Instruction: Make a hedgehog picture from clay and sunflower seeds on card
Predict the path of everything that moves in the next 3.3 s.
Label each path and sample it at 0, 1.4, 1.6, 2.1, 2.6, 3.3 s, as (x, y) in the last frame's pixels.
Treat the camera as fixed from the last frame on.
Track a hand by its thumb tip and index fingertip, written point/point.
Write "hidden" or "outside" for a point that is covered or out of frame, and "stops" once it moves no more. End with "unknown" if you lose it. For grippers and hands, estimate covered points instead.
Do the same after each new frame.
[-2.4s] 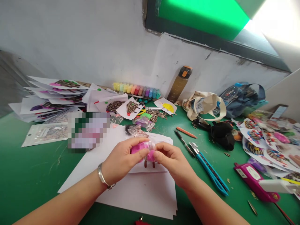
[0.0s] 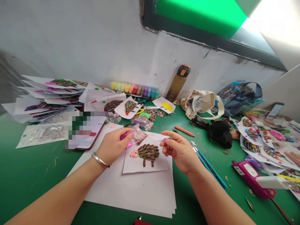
small piece of pink clay: (164, 142) (155, 151) (152, 154) (152, 153) (150, 156) (149, 156)
left hand: (135, 133)/(134, 132) (152, 150)/(155, 146) (154, 153)/(156, 155) (153, 151)/(153, 154) (153, 153)/(151, 157) (153, 155)/(149, 162)
right hand: (165, 139)/(162, 135) (156, 153)/(151, 149) (153, 156)/(147, 151) (152, 156)/(147, 151) (151, 158)/(149, 156) (152, 157)/(149, 161)

